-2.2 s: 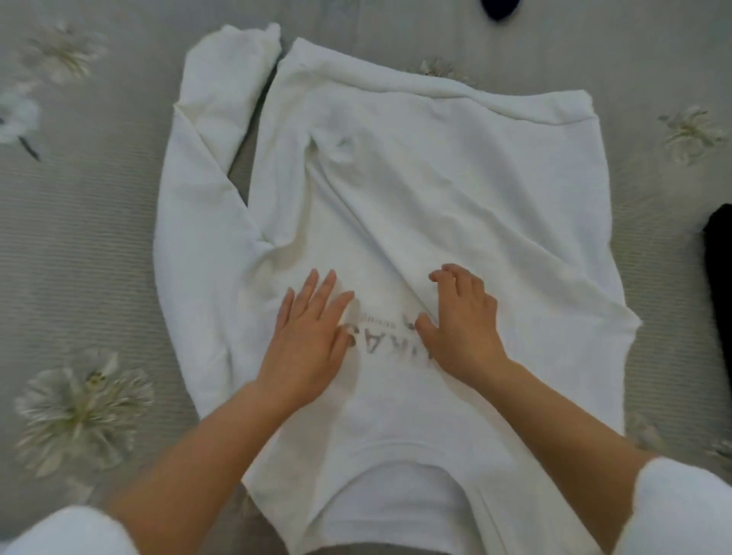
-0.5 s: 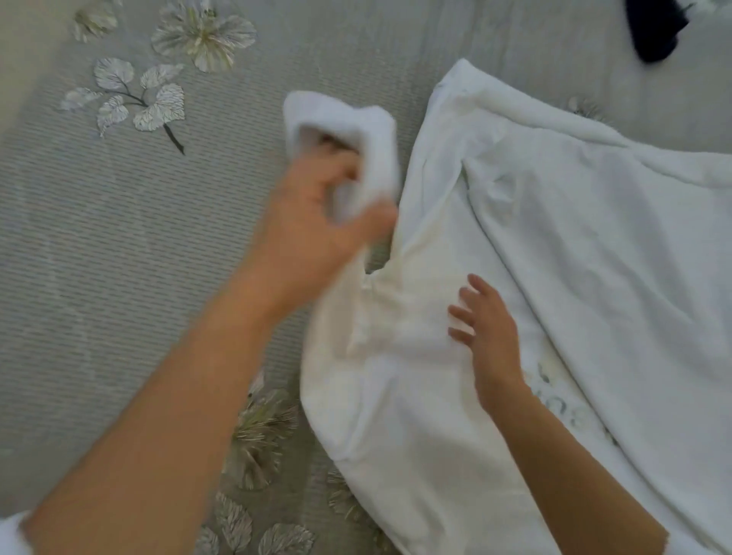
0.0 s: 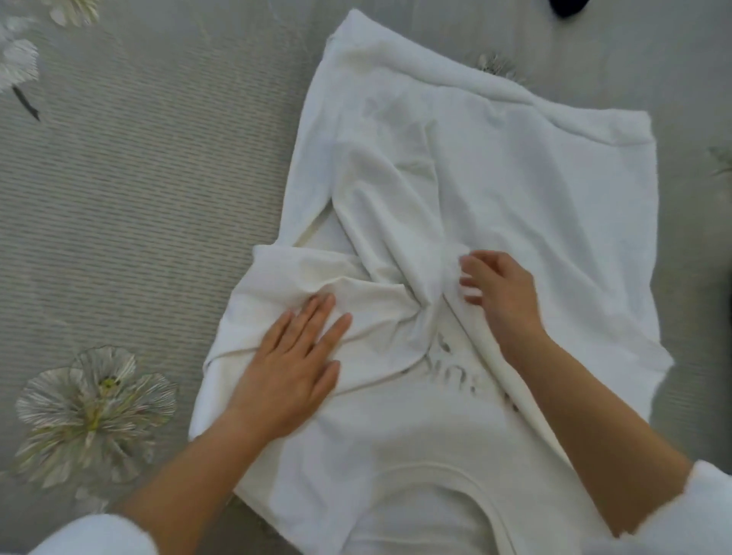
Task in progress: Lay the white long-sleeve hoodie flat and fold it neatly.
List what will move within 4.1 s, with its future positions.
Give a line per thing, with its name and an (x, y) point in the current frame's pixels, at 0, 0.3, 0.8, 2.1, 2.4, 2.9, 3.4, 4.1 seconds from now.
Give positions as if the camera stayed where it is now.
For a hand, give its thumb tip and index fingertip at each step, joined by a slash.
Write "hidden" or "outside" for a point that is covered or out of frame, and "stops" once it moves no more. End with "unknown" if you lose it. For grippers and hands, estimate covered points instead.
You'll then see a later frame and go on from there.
white long-sleeve sweatshirt: (457, 292) (452, 291) (452, 282) (469, 313) (477, 310) (469, 493) (490, 411) (458, 348)
left hand: (335, 361)/(342, 314) (336, 357)/(341, 310) (349, 365)/(349, 326) outside/(343, 453) (322, 487)/(332, 465) outside (358, 323)/(345, 311) (440, 289)/(429, 246)
right hand: (463, 258)/(464, 256) (411, 190)/(414, 202) (538, 229)/(530, 243) outside/(527, 518) (587, 511)/(580, 438) outside (689, 398)/(678, 403) (534, 320)/(538, 278)

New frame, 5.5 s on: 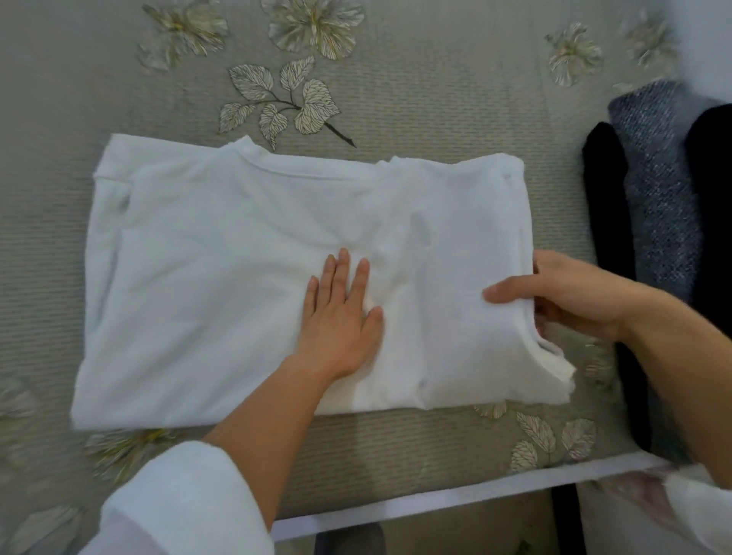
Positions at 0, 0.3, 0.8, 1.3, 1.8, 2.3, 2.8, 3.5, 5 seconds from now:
white long-sleeve sweatshirt: (315, 275) (216, 285) (178, 284) (186, 279) (195, 284) (203, 280) (248, 306) (310, 322) outside
left hand: (378, 299)/(363, 257) (211, 297)/(231, 278) (55, 298)/(102, 299) (43, 236)/(62, 272) (51, 308)/(71, 325) (156, 328)/(145, 279) (184, 410)/(199, 346) (225, 303)/(169, 241) outside
right hand: (481, 308)/(468, 289) (272, 259)/(296, 246) (125, 336)/(113, 324) (228, 402)/(218, 405) (225, 414)/(212, 422) (243, 333)/(254, 284) (337, 310)/(346, 258) (378, 360)/(431, 353) outside

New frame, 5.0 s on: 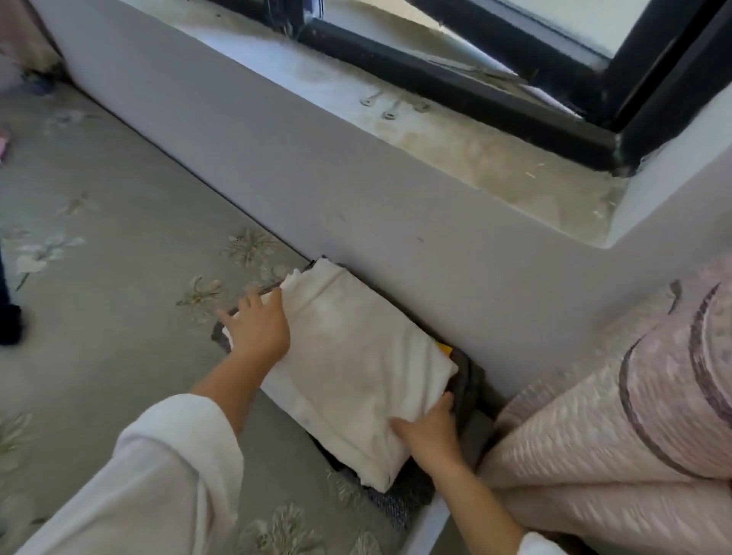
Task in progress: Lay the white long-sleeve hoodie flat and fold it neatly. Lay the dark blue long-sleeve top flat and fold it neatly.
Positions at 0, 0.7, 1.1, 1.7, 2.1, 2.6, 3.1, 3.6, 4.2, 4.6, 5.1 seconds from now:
left hand: (269, 320)/(276, 285) (300, 351)/(288, 322) (262, 434)/(244, 398) unknown
right hand: (391, 416)/(437, 394) (333, 430)/(351, 384) (338, 437)/(339, 389) outside unknown

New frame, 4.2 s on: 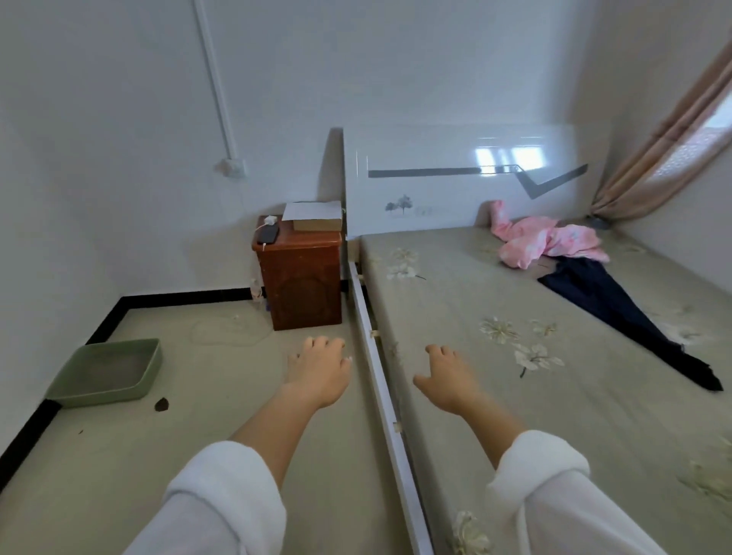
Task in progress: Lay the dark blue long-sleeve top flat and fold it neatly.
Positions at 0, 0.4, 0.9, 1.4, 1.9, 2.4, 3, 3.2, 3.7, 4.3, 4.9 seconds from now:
dark blue long-sleeve top: (606, 300) (606, 300) (606, 300) (606, 300) (606, 300) (594, 297) (544, 301) (521, 302) (457, 282) (473, 218) (467, 220)
left hand: (345, 353)/(343, 340) (374, 270)/(374, 264) (421, 252)/(424, 251) (456, 259)/(459, 260) (501, 277)/(507, 275) (498, 282)/(505, 280) (499, 283)/(506, 278) (483, 287)/(493, 280) (434, 273)/(429, 269) (482, 145)/(486, 157) (489, 144)/(491, 152)
right hand: (417, 374)/(429, 345) (430, 286)/(446, 274) (462, 273)/(481, 273) (490, 279)/(502, 284) (527, 293)/(542, 294) (558, 286)/(564, 288) (507, 297)/(520, 298) (483, 299)/(495, 299) (443, 281)/(439, 281) (508, 154)/(505, 157) (487, 165)/(487, 167)

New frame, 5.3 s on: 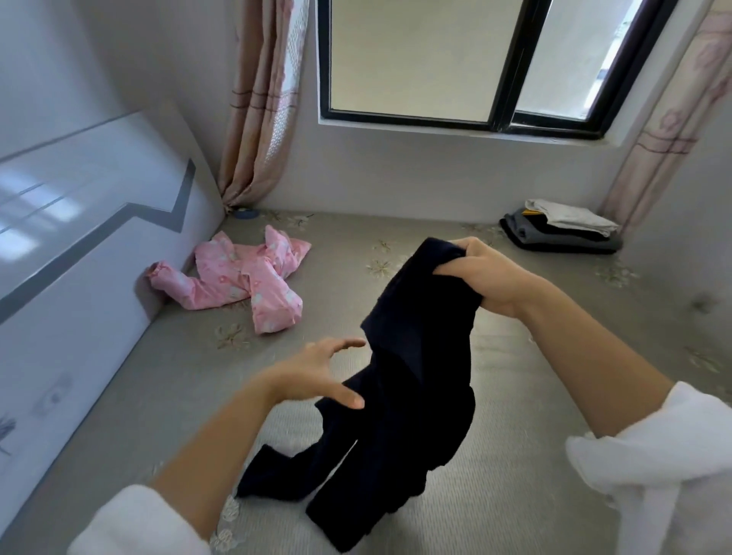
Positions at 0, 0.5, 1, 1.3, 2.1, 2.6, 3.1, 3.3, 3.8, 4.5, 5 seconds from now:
dark blue long-sleeve top: (400, 395) (413, 372) (361, 376) (370, 364) (386, 352) (378, 405) (374, 413) (370, 412) (378, 421) (388, 406) (393, 406)
left hand: (361, 403)/(365, 345) (327, 356)/(339, 357) (257, 306)/(263, 304) (251, 256)/(248, 256) (298, 386)/(302, 361) (322, 514)/(321, 515) (323, 536)/(291, 527) (359, 497)/(337, 466) (461, 476)/(440, 451) (469, 460)/(445, 440) (490, 473)/(465, 451)
right hand: (428, 274)/(415, 276) (491, 256)/(482, 263) (542, 330)/(541, 321) (524, 281)/(520, 288) (509, 377)/(506, 358) (454, 514)/(481, 512) (449, 544)/(453, 541) (504, 511)/(507, 512) (527, 429)/(535, 431) (475, 400)/(481, 403) (614, 446)/(626, 444)

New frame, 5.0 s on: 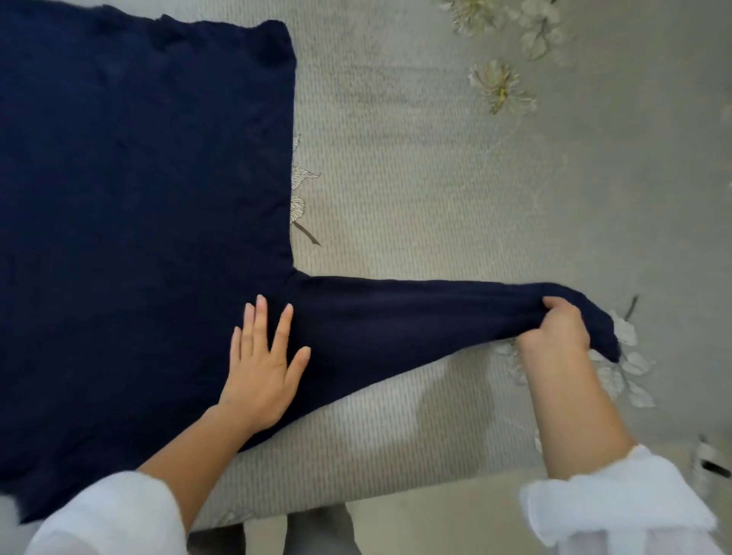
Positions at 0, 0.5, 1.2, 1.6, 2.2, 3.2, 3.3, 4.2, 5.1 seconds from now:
dark blue long-sleeve top: (149, 235) (89, 255) (128, 244) (164, 225) (130, 240) (102, 238) (89, 242) (106, 235) (93, 220)
left hand: (313, 347)/(287, 304) (310, 393)/(294, 317) (198, 289)/(210, 286) (135, 90)/(122, 97) (117, 216)/(113, 177) outside outside (95, 322)/(102, 276) (97, 322)/(97, 269)
right hand: (541, 289)/(563, 287) (259, 187)/(306, 111) (255, 297)/(256, 249) (241, 290)/(245, 248) (208, 290)/(220, 251) (13, 301)/(38, 257) (13, 300)/(38, 258) (112, 224)/(149, 190) (142, 91)/(153, 83)

